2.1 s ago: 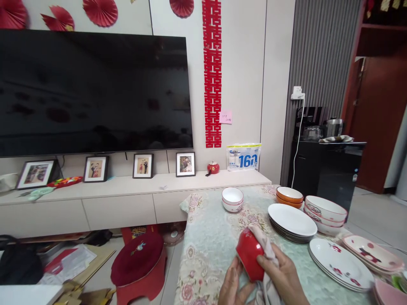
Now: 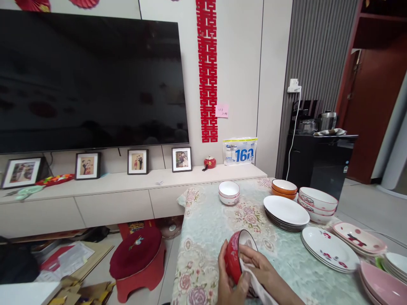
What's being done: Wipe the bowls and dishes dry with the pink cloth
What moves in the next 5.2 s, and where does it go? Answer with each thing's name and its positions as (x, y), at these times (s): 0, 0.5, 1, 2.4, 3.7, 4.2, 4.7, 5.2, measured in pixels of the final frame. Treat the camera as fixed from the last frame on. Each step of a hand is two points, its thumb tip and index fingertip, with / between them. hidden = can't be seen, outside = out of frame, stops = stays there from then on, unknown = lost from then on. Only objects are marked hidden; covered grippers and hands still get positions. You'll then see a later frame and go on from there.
red bowl with white interior: (241, 258) (234, 252) (229, 252) (228, 251) (229, 250) (227, 251) (230, 252) (232, 252)
pink cloth: (251, 275) (240, 256) (238, 252) (240, 277) (239, 278) (240, 278) (243, 281) (242, 251)
left hand: (245, 269)/(225, 241) (229, 254)/(215, 242) (225, 252)/(213, 243) (230, 259)/(215, 243) (230, 260)/(215, 242) (229, 260)/(214, 242) (233, 264)/(217, 243) (234, 264)/(219, 243)
right hand: (241, 266)/(229, 257) (234, 289)/(225, 278) (238, 290)/(226, 273) (233, 288)/(232, 289) (232, 287)/(229, 285) (232, 287)/(231, 285) (230, 286)/(226, 281) (233, 287)/(226, 273)

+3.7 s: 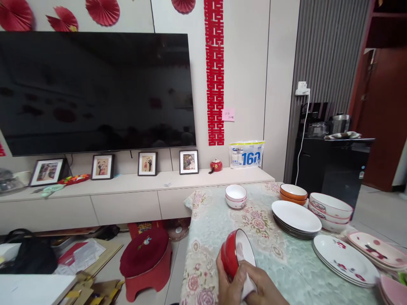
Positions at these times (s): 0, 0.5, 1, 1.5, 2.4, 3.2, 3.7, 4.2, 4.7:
red bowl with white interior: (238, 254) (236, 255) (239, 256) (241, 256) (243, 257) (246, 262) (268, 282) (260, 278) (261, 266)
pink cloth: (248, 283) (249, 283) (253, 287) (251, 256) (246, 275) (260, 265) (283, 253) (265, 250) (252, 263)
left hand: (240, 263)/(224, 246) (238, 264)/(222, 246) (243, 268)/(225, 247) (244, 268)/(227, 247) (237, 266)/(227, 249) (239, 258)/(232, 250) (250, 272)/(252, 264) (253, 282)/(248, 276) (255, 280)/(254, 271)
right hand: (241, 292)/(238, 290) (242, 292)/(241, 289) (240, 291)/(235, 285) (242, 292)/(235, 277) (244, 294)/(234, 280) (256, 259)/(254, 263) (276, 244)/(272, 250) (268, 250)/(261, 243) (249, 280)/(242, 260)

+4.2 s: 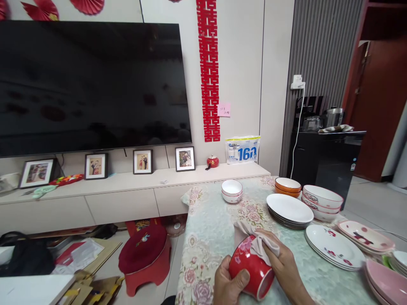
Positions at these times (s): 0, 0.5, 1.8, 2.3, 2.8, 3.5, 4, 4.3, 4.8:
red bowl with white interior: (252, 268) (254, 256) (256, 267) (256, 277) (246, 274) (263, 272) (250, 278) (251, 281) (262, 273)
pink cloth: (258, 241) (245, 254) (272, 243) (266, 251) (254, 265) (257, 263) (259, 262) (259, 262) (277, 248)
left hand: (246, 272)/(242, 267) (248, 270)/(247, 262) (238, 266)/(244, 261) (251, 278)/(246, 279) (252, 276)/(251, 269) (245, 273)/(250, 265) (250, 271)/(248, 275) (255, 278)/(252, 284) (244, 272)/(248, 269)
right hand: (261, 242)/(254, 235) (242, 271)/(235, 252) (265, 233)/(256, 236) (262, 241)/(257, 240) (250, 253)/(243, 248) unknown

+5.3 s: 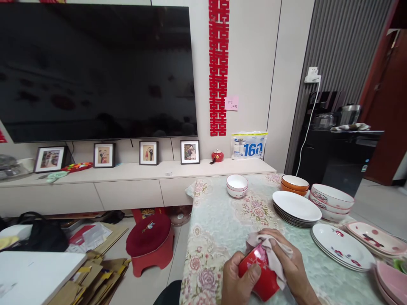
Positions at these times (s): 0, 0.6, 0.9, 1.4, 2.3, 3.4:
red bowl with white interior: (259, 271) (257, 273) (251, 280) (251, 270) (251, 253) (240, 246)
pink cloth: (271, 252) (275, 258) (272, 282) (272, 276) (260, 281) (249, 279)
left hand: (258, 265)/(249, 274) (251, 263)/(244, 269) (236, 244)/(240, 252) (230, 244)/(234, 239) (245, 249)/(238, 237) (237, 247)/(225, 234)
right hand: (268, 240)/(260, 237) (268, 240)/(263, 248) (264, 275)/(267, 271) (262, 261)/(265, 263) (249, 263)/(243, 269) (244, 289)/(232, 271)

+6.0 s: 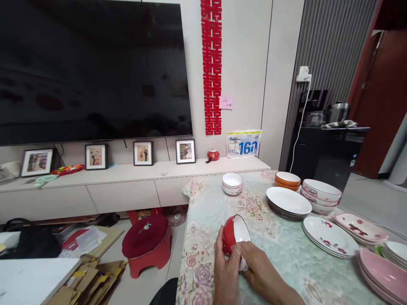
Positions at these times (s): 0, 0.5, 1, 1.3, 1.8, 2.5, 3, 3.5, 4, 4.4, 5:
pink cloth: (243, 263) (244, 264) (243, 265) (247, 256) (245, 260) (249, 250) (248, 245) (248, 258) (247, 265) (249, 254) (248, 250)

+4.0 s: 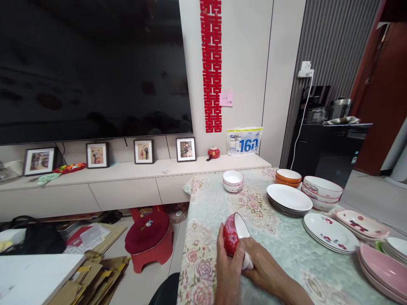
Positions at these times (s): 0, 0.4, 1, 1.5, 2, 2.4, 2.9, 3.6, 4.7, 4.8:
pink cloth: (247, 260) (249, 250) (248, 246) (249, 251) (247, 260) (248, 261) (247, 248) (247, 255) (248, 258) (246, 259)
right hand: (242, 264)/(239, 260) (236, 261)/(237, 257) (236, 259)/(235, 253) (236, 258)/(237, 260) (241, 259)/(242, 266) (239, 262)/(240, 263) (238, 263)/(238, 258) (237, 263)/(238, 261) (237, 268)/(236, 263) (237, 267)/(234, 263)

